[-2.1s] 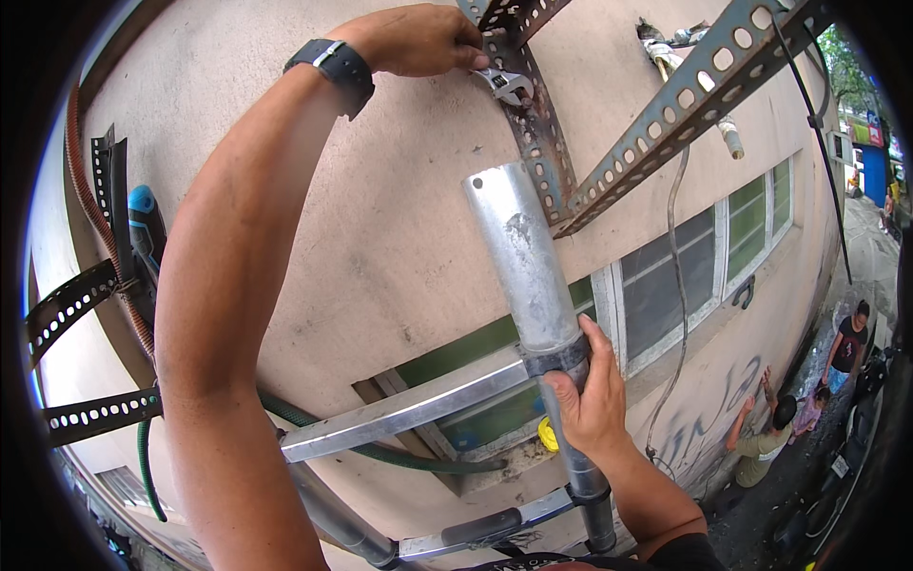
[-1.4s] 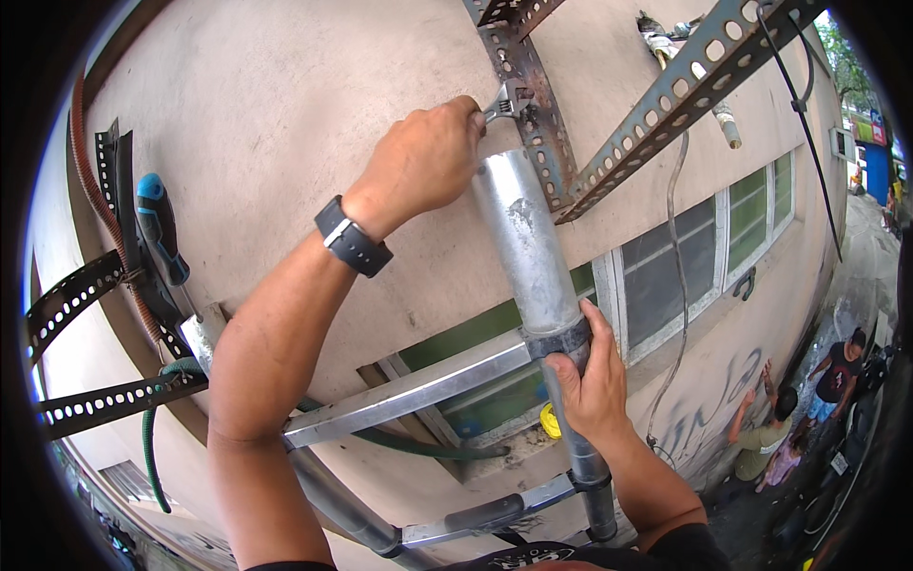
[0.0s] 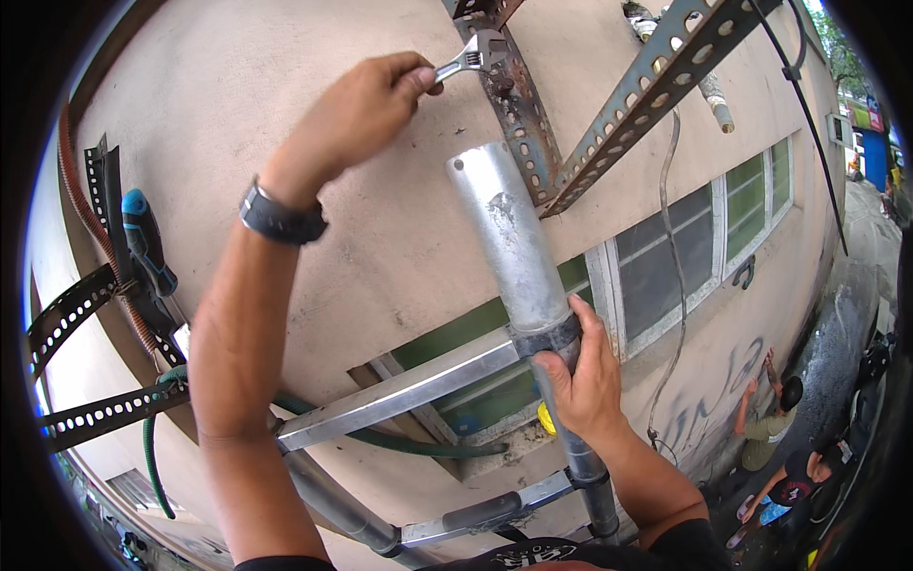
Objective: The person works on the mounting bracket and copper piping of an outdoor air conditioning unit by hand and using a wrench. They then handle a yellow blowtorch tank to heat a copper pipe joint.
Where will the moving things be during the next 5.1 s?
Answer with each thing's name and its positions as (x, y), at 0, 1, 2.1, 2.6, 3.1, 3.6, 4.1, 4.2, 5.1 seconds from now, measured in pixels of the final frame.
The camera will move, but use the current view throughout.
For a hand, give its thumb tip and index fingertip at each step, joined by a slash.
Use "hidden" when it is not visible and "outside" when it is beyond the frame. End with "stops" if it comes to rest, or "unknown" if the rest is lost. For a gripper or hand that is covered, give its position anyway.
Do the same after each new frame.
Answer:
silver adjustable wrench: (458, 63) (483, 88) (489, 61) (489, 67) (486, 67) (483, 72) (478, 103) (466, 73) (484, 66)
left hand: (434, 75)/(426, 94) (471, 83)/(452, 82) (459, 45)/(435, 54) (469, 49)/(446, 55) (466, 50)/(442, 55) (472, 53)/(442, 68) (454, 109)/(448, 127) (445, 87)/(435, 108) (464, 51)/(433, 58)

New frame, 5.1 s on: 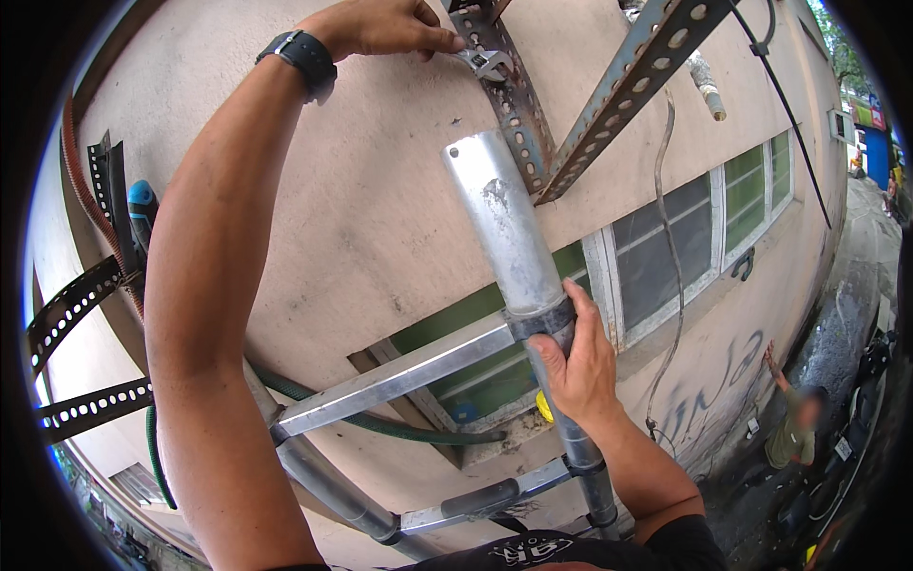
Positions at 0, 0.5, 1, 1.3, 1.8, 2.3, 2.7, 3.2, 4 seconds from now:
silver adjustable wrench: (476, 59) (481, 61) (482, 95) (473, 94) (469, 85) (466, 58) (463, 70) (466, 94) (478, 59)
left hand: (457, 45)/(427, 52) (462, 46)/(427, 50) (460, 114)/(453, 129) (445, 104)/(438, 130) (448, 77)/(435, 74) (441, 38)/(418, 53) (432, 56)/(421, 67) (437, 103)/(426, 128) (459, 42)/(432, 52)

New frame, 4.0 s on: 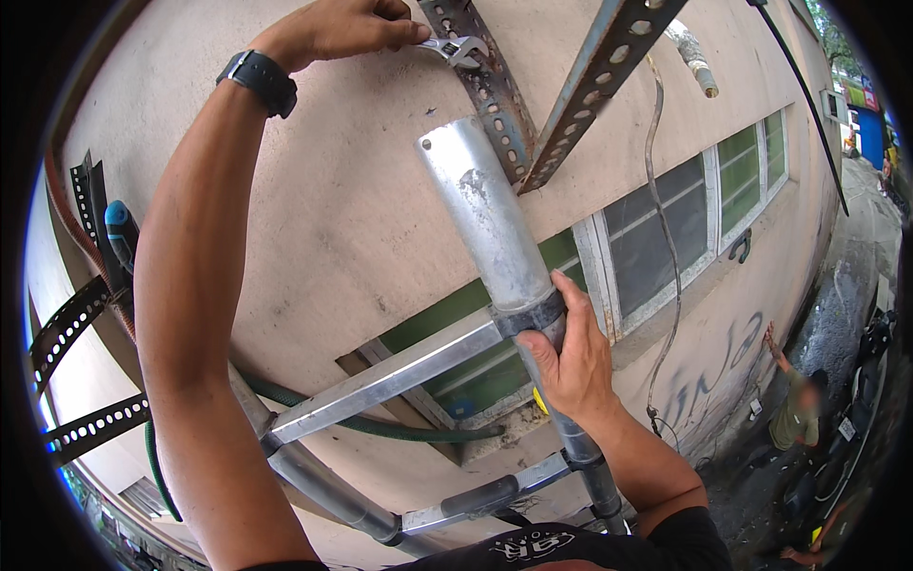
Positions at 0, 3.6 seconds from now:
left hand: (424, 31)/(398, 43) (391, 77)/(400, 86)
right hand: (517, 340)/(563, 271) outside

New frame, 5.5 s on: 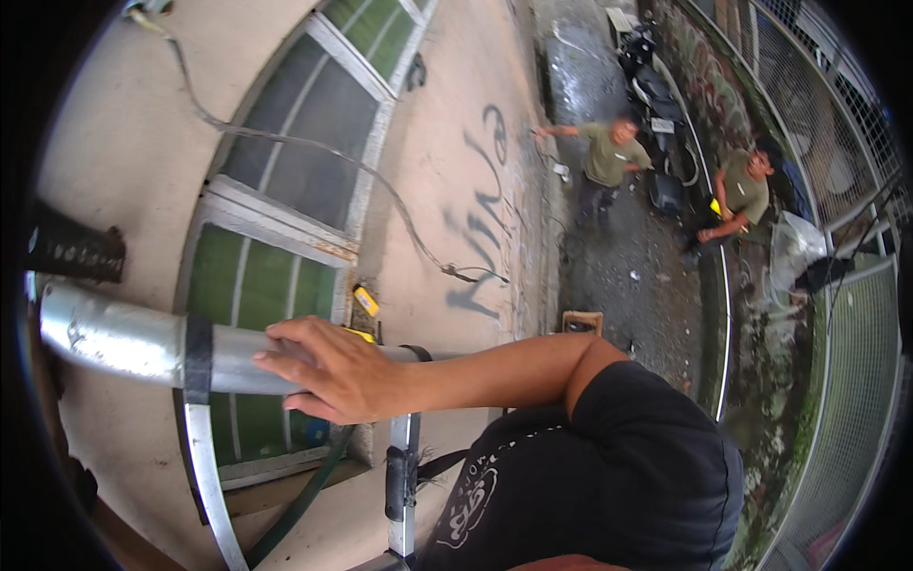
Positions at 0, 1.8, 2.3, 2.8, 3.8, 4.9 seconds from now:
right hand: (294, 405)/(259, 359) (285, 409)/(273, 359) (283, 413)/(277, 348) (311, 398)/(295, 342) (310, 395)/(297, 331) (309, 389)/(293, 330)

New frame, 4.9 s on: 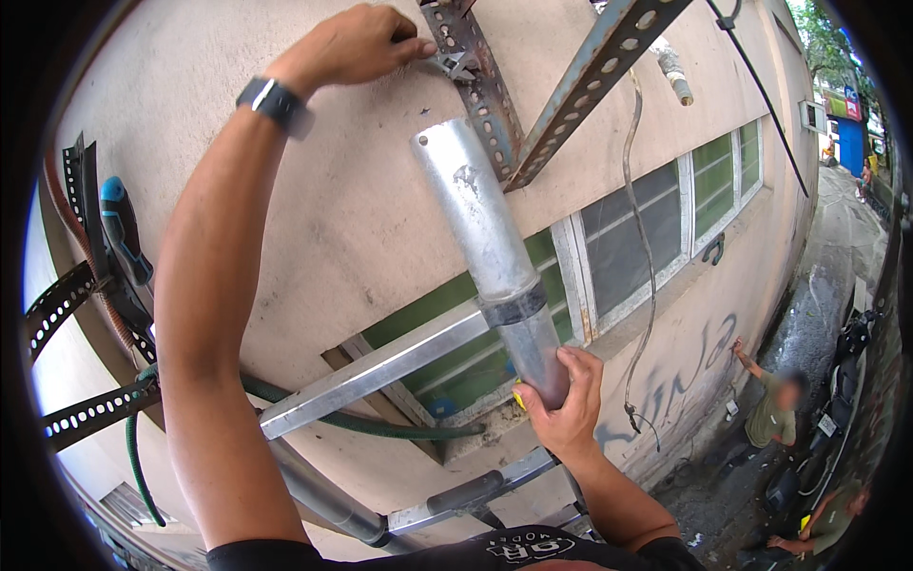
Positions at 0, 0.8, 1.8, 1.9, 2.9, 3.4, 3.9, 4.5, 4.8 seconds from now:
silver adjustable wrench: (445, 61) (454, 46) (444, 84) (448, 89) (447, 52) (436, 69) (434, 66) (456, 53) (452, 54)
left hand: (426, 46)/(407, 42) (438, 26)/(407, 25) (417, 96)/(411, 119) (420, 99)/(411, 120) (424, 44)/(405, 48) (410, 61)/(399, 75) (418, 70)/(405, 84) (444, 35)/(417, 35) (438, 37)/(410, 39)

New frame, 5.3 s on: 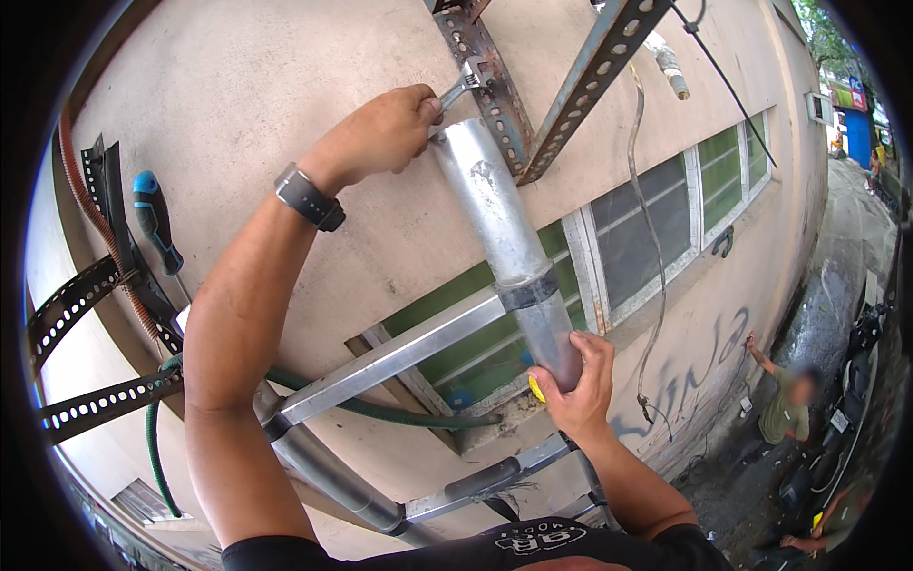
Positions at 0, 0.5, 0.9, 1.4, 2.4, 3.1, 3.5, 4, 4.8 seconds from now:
silver adjustable wrench: (459, 87) (459, 91) (452, 63) (464, 56) (434, 65) (452, 78) (440, 74) (451, 62) (446, 63)
left hand: (435, 102)/(428, 128) (430, 109)/(432, 130) (431, 66)/(412, 65) (450, 50)/(420, 44) (398, 60)/(393, 68) (433, 80)/(419, 100) (405, 84)/(401, 98) (425, 62)/(408, 62) (422, 55)/(404, 66)
right hand: (532, 371)/(577, 334) (575, 112)/(555, 89) (573, 303)/(570, 289) (568, 352)/(572, 331) stops

